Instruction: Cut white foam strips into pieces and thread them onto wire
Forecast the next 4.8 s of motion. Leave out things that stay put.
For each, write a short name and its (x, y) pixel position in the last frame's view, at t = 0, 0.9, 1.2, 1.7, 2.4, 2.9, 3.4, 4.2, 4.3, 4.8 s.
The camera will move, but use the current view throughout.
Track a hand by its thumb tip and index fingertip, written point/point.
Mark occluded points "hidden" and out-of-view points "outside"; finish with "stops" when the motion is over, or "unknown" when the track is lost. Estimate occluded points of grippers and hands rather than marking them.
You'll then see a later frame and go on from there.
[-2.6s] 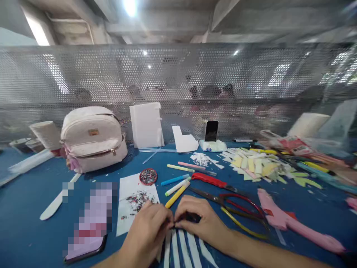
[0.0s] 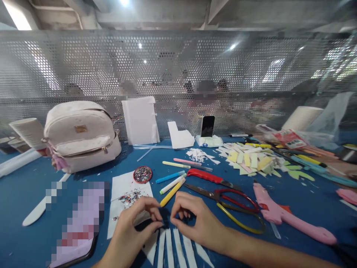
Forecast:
left hand: (160, 221)/(160, 209) (159, 220)/(160, 208) (160, 221)/(161, 209) (160, 222)/(163, 212) (160, 221)/(162, 211) (159, 221)/(162, 211) (161, 221)/(162, 224) (162, 222)/(165, 227) (163, 222)/(166, 221) (163, 225)/(173, 214)
right hand: (173, 219)/(174, 223) (174, 219)/(175, 223) (174, 220)/(175, 223) (173, 221)/(174, 224) (175, 222)/(176, 225) (175, 221)/(176, 225) (175, 221)/(175, 224) (175, 223)/(175, 226) (174, 225)/(175, 228) (169, 225)/(171, 228)

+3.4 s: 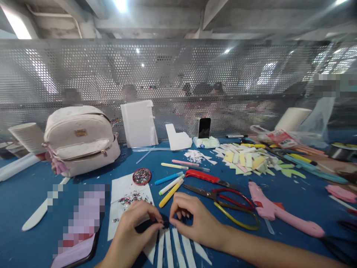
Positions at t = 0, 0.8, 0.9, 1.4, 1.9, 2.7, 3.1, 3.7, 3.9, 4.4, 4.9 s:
left hand: (160, 220)/(161, 223) (161, 221)/(164, 226) (162, 221)/(165, 220) (162, 224)/(171, 212) (160, 227)/(165, 220) (136, 190)/(144, 188) (134, 189)/(135, 189) (137, 183)/(137, 187) (154, 199)/(155, 205) (158, 219)/(159, 204) (159, 220)/(160, 205)
right hand: (173, 220)/(174, 222) (173, 222)/(174, 224) (172, 223)/(173, 226) (168, 223)/(170, 226) (168, 236)/(171, 234) (170, 211)/(173, 217) (172, 214)/(174, 219) (174, 215)/(175, 220) (175, 214)/(176, 217) (176, 220)/(177, 224) (174, 220)/(175, 223)

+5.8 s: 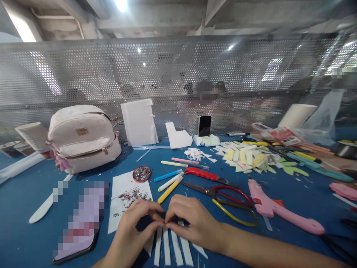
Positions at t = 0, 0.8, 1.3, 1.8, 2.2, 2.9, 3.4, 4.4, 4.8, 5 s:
white foam strips strung on thin wire: (172, 245) (172, 244) (173, 243) (172, 244) (182, 252) (185, 252) stops
left hand: (160, 219)/(163, 211) (153, 217)/(163, 207) (153, 213)/(161, 202) (145, 253)/(151, 226) (158, 240)/(162, 235) (163, 241)/(166, 230) (163, 236)/(166, 229) (165, 239)/(167, 231) (167, 242)/(167, 234) (166, 242)/(167, 234)
right hand: (165, 224)/(168, 226) (170, 215)/(169, 219) (169, 209)/(168, 212) (186, 176)/(189, 177) (187, 197)/(192, 196) (180, 219)/(186, 215) (180, 221)/(186, 217) (179, 205)/(185, 204) (181, 200)/(187, 200) (182, 198)/(186, 200)

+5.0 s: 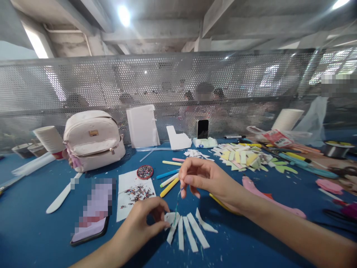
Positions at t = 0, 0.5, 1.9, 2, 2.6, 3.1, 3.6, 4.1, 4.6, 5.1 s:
white foam strips strung on thin wire: (184, 230) (184, 230) (183, 227) (183, 226) (181, 225) (176, 229) (171, 228) (174, 234) (169, 218) (172, 219)
left hand: (168, 223)/(169, 217) (169, 224)/(168, 217) (166, 208)/(163, 209) (166, 206)/(162, 208) (162, 200)/(160, 203) (161, 196)/(156, 198) (159, 195)/(155, 195) (155, 188)/(151, 188) (159, 191)/(155, 194) (156, 178)/(151, 174)
right hand: (180, 177)/(183, 180) (180, 176)/(183, 178) (174, 189)/(177, 189) (174, 190)/(177, 190) (172, 219)/(174, 217) (170, 223)/(173, 225) (169, 222)/(172, 223) (171, 227)/(170, 229) (171, 194)/(171, 195) (173, 183)/(176, 183)

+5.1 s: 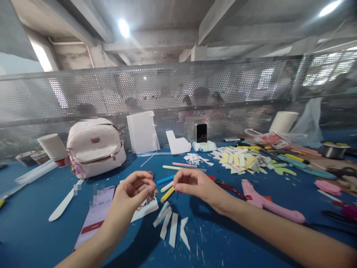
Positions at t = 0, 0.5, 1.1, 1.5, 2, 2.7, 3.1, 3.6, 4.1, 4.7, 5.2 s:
left hand: (156, 183)/(151, 179) (181, 186)/(174, 186) (180, 187)/(176, 190) (182, 186)/(175, 192) (182, 187)/(175, 193) (179, 187)/(178, 192) (178, 187)/(176, 193) (178, 187)/(174, 194) (178, 185)/(173, 192) stops
right hand: (172, 187)/(175, 188) (176, 185)/(179, 188) (176, 183)/(175, 185) (176, 185)/(179, 190) (176, 184)/(176, 187) (176, 185)/(177, 188) (176, 186)/(176, 188) (187, 189)/(181, 192) (177, 205)/(185, 209) (181, 203)/(187, 209) (183, 204)/(181, 199)

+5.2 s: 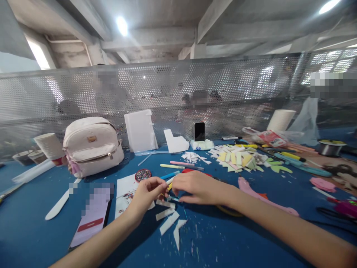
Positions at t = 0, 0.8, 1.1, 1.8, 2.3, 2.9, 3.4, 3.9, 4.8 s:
white foam strips strung on thin wire: (170, 215) (170, 215) (170, 214) (169, 214) (168, 213) (168, 213) (167, 209) (167, 212) (164, 211)
left hand: (171, 182)/(168, 189) (171, 182)/(167, 189) (171, 182)/(167, 189) (170, 181)/(166, 189) (169, 182)/(167, 189) (168, 181)/(165, 187) (166, 180)/(163, 180) (171, 186)/(175, 184) (153, 165)/(153, 169)
right hand: (179, 201)/(176, 197) (184, 203)/(179, 195) (180, 202)/(185, 208) (177, 202)/(185, 204) (178, 199)/(188, 204) (180, 205)/(183, 208) (174, 193)/(177, 191) (169, 196)/(171, 195) (169, 188)/(165, 183)

